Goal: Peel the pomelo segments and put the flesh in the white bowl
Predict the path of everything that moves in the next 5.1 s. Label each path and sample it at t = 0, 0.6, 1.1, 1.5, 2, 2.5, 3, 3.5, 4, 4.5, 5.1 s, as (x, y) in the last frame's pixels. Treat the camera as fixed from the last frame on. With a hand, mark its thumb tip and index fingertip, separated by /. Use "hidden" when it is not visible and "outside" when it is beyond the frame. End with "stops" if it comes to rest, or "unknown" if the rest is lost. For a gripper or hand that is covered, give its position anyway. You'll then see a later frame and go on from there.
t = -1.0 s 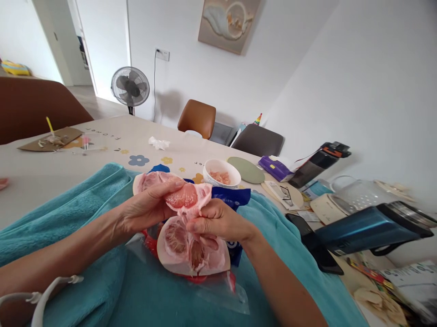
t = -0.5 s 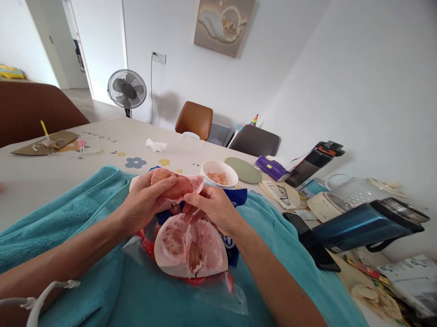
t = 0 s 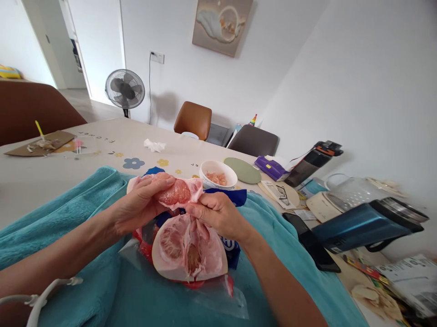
pink pomelo piece with loose membrane: (177, 193) (173, 190) (169, 188) (169, 187) (173, 193) (172, 192) (178, 192) (178, 193) (179, 190) (181, 191) (186, 201)
left hand: (177, 179)/(176, 184) (179, 178)/(174, 182) (183, 189)/(175, 173) (186, 193)/(182, 176) (193, 201)/(189, 183) (190, 198)/(186, 182) (187, 196)/(189, 179) (183, 199)/(187, 191) (187, 198)/(189, 185) (189, 206)/(189, 180) (188, 218)/(195, 190)
right hand: (183, 210)/(197, 224) (198, 191)/(195, 187) (197, 193)/(188, 191) (191, 194)/(188, 190) (195, 195)/(190, 201) (195, 192)/(191, 203) (204, 186)/(201, 195) (202, 187)/(200, 196) (188, 195)/(185, 182) (188, 198)/(184, 177) (195, 208)/(192, 200)

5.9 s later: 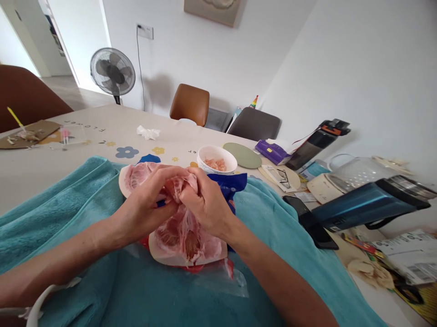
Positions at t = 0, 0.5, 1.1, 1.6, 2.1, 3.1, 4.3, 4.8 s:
pink pomelo piece with loose membrane: (179, 186) (178, 188) (175, 186) (175, 186) (175, 192) (172, 182) (168, 188) (149, 183)
pink pomelo segment: hidden hidden hidden hidden hidden hidden (191, 196) (235, 184)
left hand: (179, 200)/(189, 176) (184, 201)/(185, 183) (176, 199)/(173, 175) (174, 199)/(172, 175) (178, 176)/(179, 159) (174, 193)/(181, 163) (180, 183)/(180, 167) (159, 160)/(162, 159)
right hand: (182, 185)/(180, 180) (184, 177)/(183, 175) (183, 177)/(188, 188) (182, 177)/(188, 186) (186, 188)/(181, 165) (180, 194)/(174, 161) (185, 171)/(189, 176) (223, 155)/(224, 160)

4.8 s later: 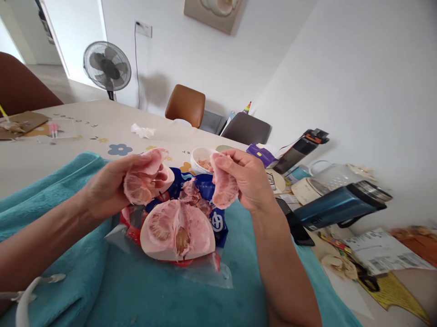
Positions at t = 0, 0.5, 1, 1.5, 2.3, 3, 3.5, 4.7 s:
pink pomelo piece with loose membrane: (143, 180) (147, 183) (149, 185) (178, 177) (184, 190) (181, 169) (177, 166) (179, 178)
pink pomelo segment: (223, 182) (197, 213) (193, 232) stops
right hand: (214, 156)/(215, 161) (188, 184)/(193, 190) (191, 207)/(188, 212) (181, 182)/(185, 174) (203, 175)/(195, 178) (202, 168)/(197, 175) (198, 172)/(194, 178) (195, 177)/(190, 177)

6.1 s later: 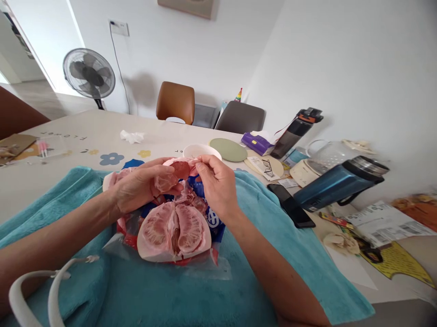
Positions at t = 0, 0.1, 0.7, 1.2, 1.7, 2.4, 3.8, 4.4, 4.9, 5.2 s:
pink pomelo piece with loose membrane: (172, 174) (172, 172) (169, 185) (166, 187) (167, 190) (158, 188) (163, 187) (168, 182) (175, 179) (177, 176)
left hand: (177, 168)/(186, 166) (179, 171)/(185, 168) (185, 171)/(191, 163) (177, 167)/(183, 162) (181, 168)/(183, 167) (175, 174)/(183, 178) (177, 181)/(184, 175) (179, 190)/(182, 188) (168, 177)/(179, 172) (171, 176)/(180, 179)
right hand: (199, 161)/(192, 164) (195, 163)/(188, 165) (194, 163)/(190, 169) (200, 167)/(191, 174) (186, 173)/(183, 175) (191, 167)/(188, 171) (200, 165)/(197, 172) (183, 178)/(175, 176) (179, 170)/(180, 179) (188, 169)/(189, 180)

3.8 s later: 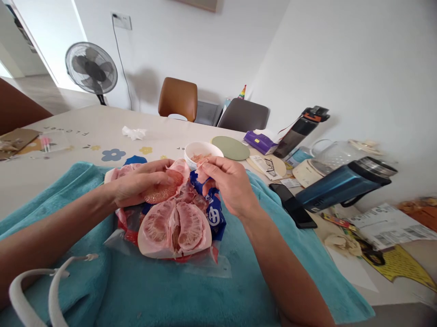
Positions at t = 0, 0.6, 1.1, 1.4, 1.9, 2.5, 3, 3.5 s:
pink pomelo piece with loose membrane: (165, 184) (169, 179) (177, 177) (179, 174) (182, 169) (187, 162) (187, 166) (190, 171)
left hand: (178, 179)/(185, 173) (181, 188)/(183, 186) (170, 174)/(180, 170) (173, 173)/(181, 177) (180, 170)/(190, 164) (184, 170)/(197, 156) (187, 178)/(197, 155) (192, 175)/(197, 178)
right hand: (202, 163)/(199, 170) (184, 176)/(177, 174) (181, 168)/(181, 176) (190, 167)/(190, 178) (194, 166)/(192, 168) (207, 160)/(206, 164) (209, 162)/(209, 166) (212, 163)/(214, 169)

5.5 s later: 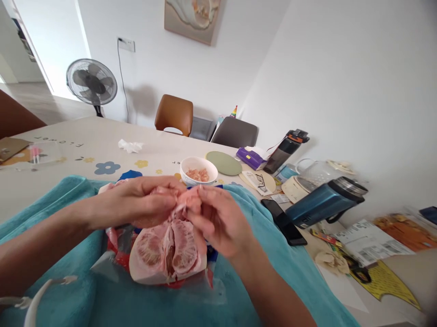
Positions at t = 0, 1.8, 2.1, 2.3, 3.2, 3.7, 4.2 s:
pink pomelo piece with loose membrane: (182, 199) hidden hidden hidden (181, 187) stops

